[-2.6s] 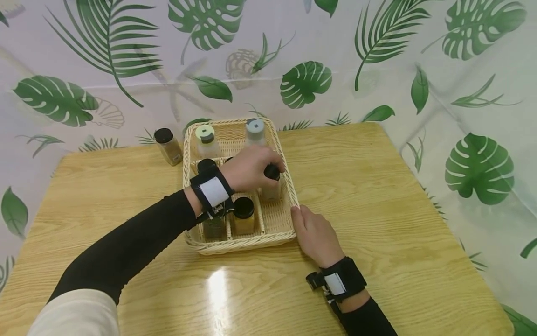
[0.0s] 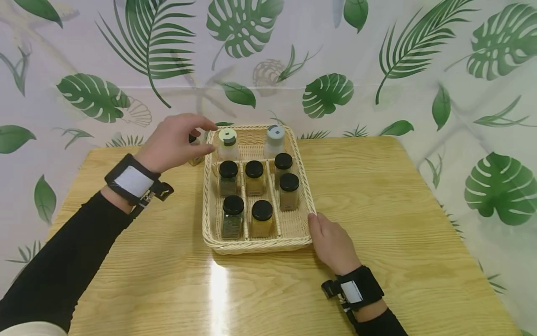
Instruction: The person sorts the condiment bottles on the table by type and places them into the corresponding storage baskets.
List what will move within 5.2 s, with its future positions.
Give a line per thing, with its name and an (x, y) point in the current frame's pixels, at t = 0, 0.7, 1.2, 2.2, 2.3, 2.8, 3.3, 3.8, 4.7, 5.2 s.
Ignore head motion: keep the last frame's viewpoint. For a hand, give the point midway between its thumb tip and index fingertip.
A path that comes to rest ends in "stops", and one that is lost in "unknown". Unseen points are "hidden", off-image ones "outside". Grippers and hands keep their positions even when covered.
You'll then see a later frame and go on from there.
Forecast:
black-lidded glass jar of brown spice: (196, 149) (196, 149) (196, 149) (193, 147) (194, 147) (192, 146) (189, 139) (190, 128) (238, 149) (268, 171)
left hand: (229, 142) (210, 138) (213, 137) (213, 141) (213, 141) (211, 139) (209, 131) (210, 121) (258, 141) (288, 165)

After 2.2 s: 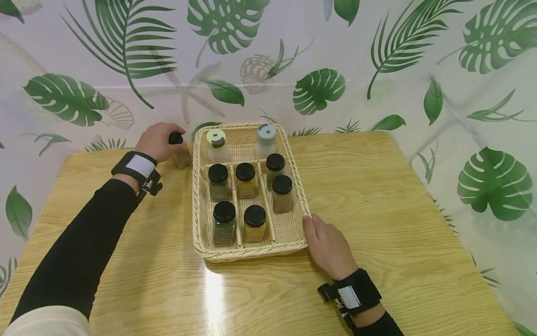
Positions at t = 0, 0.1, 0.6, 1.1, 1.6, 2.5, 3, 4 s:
black-lidded glass jar of brown spice: (180, 149) (180, 150) (178, 149) (174, 142) (174, 132) (225, 156) (258, 178) (295, 218)
left hand: (201, 142) (201, 141) (198, 140) (195, 132) (195, 122) (247, 144) (280, 169) (312, 208)

